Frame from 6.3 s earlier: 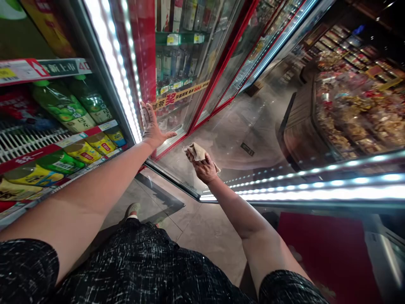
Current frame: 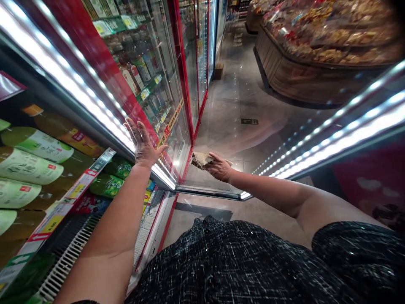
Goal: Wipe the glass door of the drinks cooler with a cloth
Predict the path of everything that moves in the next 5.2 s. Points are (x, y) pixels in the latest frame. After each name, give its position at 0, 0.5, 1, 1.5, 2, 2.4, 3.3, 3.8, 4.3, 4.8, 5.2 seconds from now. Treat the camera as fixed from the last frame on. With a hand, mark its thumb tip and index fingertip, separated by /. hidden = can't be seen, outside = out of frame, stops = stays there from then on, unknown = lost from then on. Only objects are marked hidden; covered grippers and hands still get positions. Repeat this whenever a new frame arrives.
beige cleaning cloth: hidden hidden (225, 164) (225, 172) (226, 166) (231, 164) (266, 151) (267, 149) (297, 134) (288, 150) (298, 127)
left hand: (170, 144)/(140, 117) (174, 144)/(144, 120) (176, 144)/(149, 128) (176, 146)/(142, 121) (176, 147)/(140, 121) (176, 143)/(144, 127) (178, 143)/(138, 120) stops

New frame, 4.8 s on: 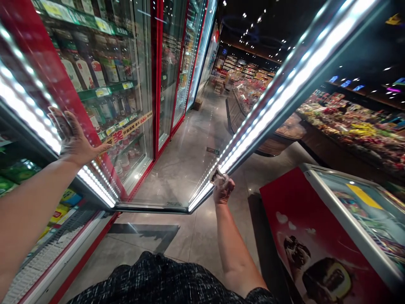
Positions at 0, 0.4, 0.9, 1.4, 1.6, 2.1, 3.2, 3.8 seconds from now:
beige cleaning cloth: (220, 178) (225, 160) (224, 159) (212, 164) (209, 165) (199, 170) (183, 159) (172, 158)
left hand: (114, 147)/(64, 110) (114, 148)/(68, 112) (113, 147)/(71, 116) (112, 146)/(75, 121) (114, 149)/(76, 124) (109, 156)/(89, 134) (103, 163)/(92, 140) (102, 168)/(95, 147)
right hand: (221, 182)/(218, 174) (226, 168)/(229, 159) (223, 165)/(227, 156) (210, 169)/(217, 158) (205, 168)/(218, 159) (194, 170)/(206, 164) (177, 166)/(182, 155) (167, 167)/(165, 156)

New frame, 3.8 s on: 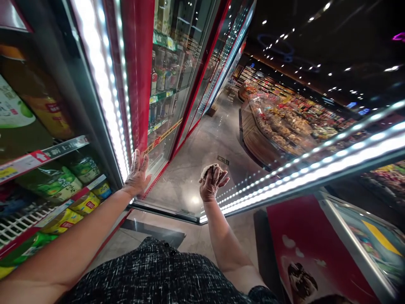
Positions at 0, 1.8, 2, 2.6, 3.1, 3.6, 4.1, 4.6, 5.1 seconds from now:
beige cleaning cloth: (211, 173) (155, 175) (151, 167) (135, 166) (134, 169) (147, 165) (167, 171) (188, 180) (198, 188)
right hand: (203, 180)/(204, 170) (160, 182)/(147, 174) (154, 176)/(142, 167) (136, 174)/(127, 167) (134, 175)/(125, 169) (150, 172)/(137, 166) (172, 180)/(160, 172) (190, 188)/(181, 180) (202, 195)/(195, 188)

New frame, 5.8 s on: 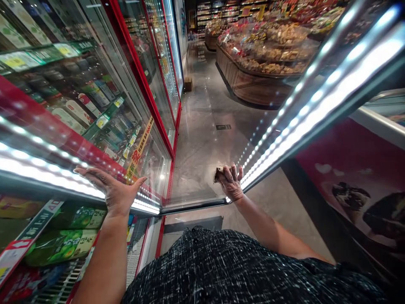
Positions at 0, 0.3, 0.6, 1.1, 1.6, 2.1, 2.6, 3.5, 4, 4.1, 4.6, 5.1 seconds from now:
beige cleaning cloth: (221, 173) (231, 172) (239, 166) (256, 155) (242, 155) (262, 133) (262, 133) (229, 149) (222, 145) (220, 144) (211, 157) (195, 164)
left hand: (145, 177)/(87, 166) (147, 174)/(89, 166) (147, 172)/(90, 164) (146, 172)/(93, 166) (147, 174)/(94, 168) (147, 174)/(97, 169) (148, 172)/(97, 168) (147, 173)/(113, 167) (133, 179)/(109, 167) (132, 180)/(110, 167) (125, 185)/(109, 170) (117, 188)/(111, 171)
right hand: (221, 179)/(216, 174) (229, 176)/(228, 167) (240, 170)/(243, 159) (255, 157)/(252, 146) (246, 159)/(244, 148) (263, 138)/(263, 129) (259, 145)/(264, 129) (216, 162)/(219, 148) (217, 160)/(208, 155) (215, 159)/(207, 154) (208, 164)/(197, 164) (193, 173)/(180, 172)

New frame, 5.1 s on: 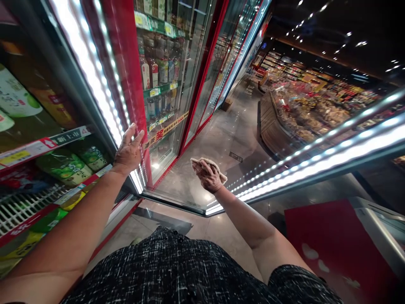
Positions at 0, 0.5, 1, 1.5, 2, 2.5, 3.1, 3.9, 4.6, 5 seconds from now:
beige cleaning cloth: (208, 169) (193, 168) (179, 165) (164, 161) (156, 160) (147, 156) (147, 139) (174, 166) (201, 177) (224, 187)
left hand: (140, 147)/(144, 132) (131, 143)/(138, 128) (121, 122)/(131, 113) (112, 118)/(130, 111) (114, 120)/(134, 112) (111, 120)/(133, 111) (114, 123)/(131, 110) (122, 132)/(128, 109) (161, 144)/(127, 112) (164, 150)/(133, 135)
right hand: (201, 175)/(191, 168) (186, 173)/(176, 167) (171, 170)/(161, 164) (154, 167)/(148, 161) (145, 164)/(138, 158) (133, 158)/(127, 154) (131, 149)/(124, 142) (162, 171)/(154, 162) (191, 184)/(184, 174) (213, 193)/(207, 183)

